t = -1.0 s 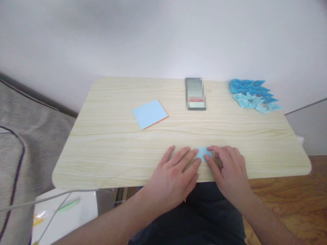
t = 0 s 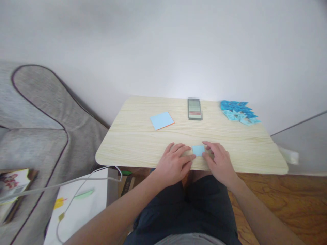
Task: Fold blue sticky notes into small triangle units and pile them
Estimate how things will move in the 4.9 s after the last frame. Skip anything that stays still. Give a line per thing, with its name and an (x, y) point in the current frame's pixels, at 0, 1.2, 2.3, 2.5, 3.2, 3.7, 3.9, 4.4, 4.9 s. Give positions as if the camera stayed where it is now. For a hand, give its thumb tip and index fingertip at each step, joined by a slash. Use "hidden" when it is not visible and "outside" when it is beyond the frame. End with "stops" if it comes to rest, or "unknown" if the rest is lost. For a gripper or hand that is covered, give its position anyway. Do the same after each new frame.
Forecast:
folded light blue sticky note: (199, 150) (192, 156) (189, 154) (189, 154) (189, 154) (189, 154) (189, 154) (190, 155) (188, 158)
left hand: (191, 162)/(196, 157) (188, 164)/(191, 157) (188, 168)/(192, 162) (187, 168)/(192, 163) (188, 169)/(193, 162) (188, 169)/(193, 163) (188, 169)/(193, 163) (189, 170)/(193, 164) (189, 174)/(192, 169)
right hand: (206, 153)/(203, 142) (200, 160)/(195, 162) (197, 156)/(198, 157) (197, 157)/(199, 157) (197, 157)/(199, 158) (198, 156)/(199, 154) (197, 156)/(199, 157) (200, 159)/(199, 157) (195, 161)/(195, 156)

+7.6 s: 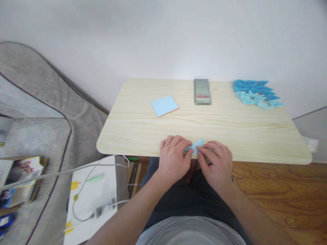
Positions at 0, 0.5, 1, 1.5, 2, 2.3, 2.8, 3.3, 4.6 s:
folded light blue sticky note: (196, 146) (196, 148) (196, 149) (199, 154) (198, 154) (199, 152) stops
left hand: (192, 150)/(192, 147) (188, 150)/(193, 150) (195, 167)/(201, 161) (195, 161)/(198, 154) (197, 160)/(197, 158) (196, 157)/(196, 157) (196, 158)/(196, 157) (197, 160)/(196, 157) (194, 157)/(194, 158)
right hand: (200, 153)/(197, 149) (201, 154)/(197, 149) (204, 151)/(195, 149) (204, 145)/(200, 148) (206, 160)/(201, 158) (205, 158)/(202, 156) (205, 157)/(202, 156) (205, 159)/(202, 157) (206, 156)/(203, 156)

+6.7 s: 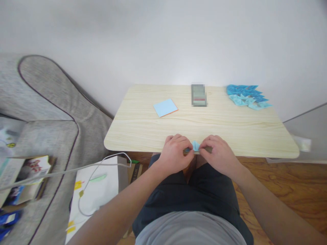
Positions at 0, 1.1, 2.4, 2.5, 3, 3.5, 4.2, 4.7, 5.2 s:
left hand: (192, 151)/(192, 152) (193, 148)/(192, 149) (193, 149)/(192, 150) (192, 149)/(192, 150) (191, 149)/(191, 150) (191, 149)/(187, 150) (188, 148)/(184, 149) (186, 149)/(193, 150) (187, 158)/(194, 150)
right hand: (202, 149)/(201, 151) (203, 150)/(201, 150) (203, 150)/(201, 150) (203, 150)/(201, 150) (201, 149)/(200, 149) (201, 148)/(204, 150) (204, 148)/(206, 150) (206, 149)/(203, 149) (199, 162)/(195, 150)

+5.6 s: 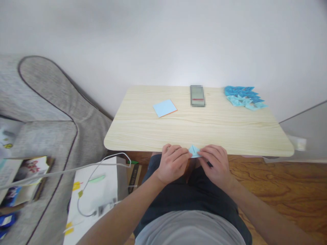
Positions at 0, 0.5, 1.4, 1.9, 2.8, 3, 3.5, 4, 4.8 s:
folded light blue sticky note: (194, 152) (194, 152) (202, 143) (197, 141) stops
left hand: (186, 158)/(193, 157) (195, 149)/(196, 146) (197, 145)/(202, 136) (195, 149)/(198, 144) (193, 146)/(193, 147) (192, 146)/(190, 146) (192, 144)/(190, 145) (192, 145)/(189, 145) (190, 144)/(187, 145)
right hand: (203, 158)/(198, 155) (198, 152)/(197, 153) (206, 141)/(207, 138) (204, 141)/(204, 141) (201, 147)/(199, 147) (201, 146)/(203, 146) (203, 144)/(204, 146) stops

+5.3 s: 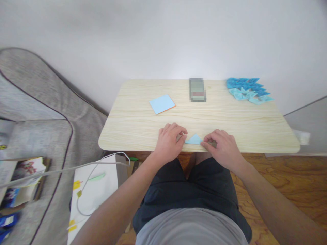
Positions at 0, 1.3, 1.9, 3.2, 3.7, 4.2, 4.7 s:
folded light blue sticky note: (195, 140) (197, 141) (195, 149) (198, 125) (198, 126) (195, 127) (195, 125)
left hand: (185, 136)/(187, 135) (189, 152)/(197, 146) (189, 156)/(194, 155) (194, 129)/(195, 131) (194, 131)/(196, 132) (191, 129)/(193, 130) (190, 129)/(192, 129)
right hand: (203, 142)/(206, 143) (203, 156)/(200, 146) (202, 155)/(199, 150) (203, 133)/(201, 127) (204, 131)/(201, 126) (201, 135)/(199, 125) (199, 135)/(199, 125)

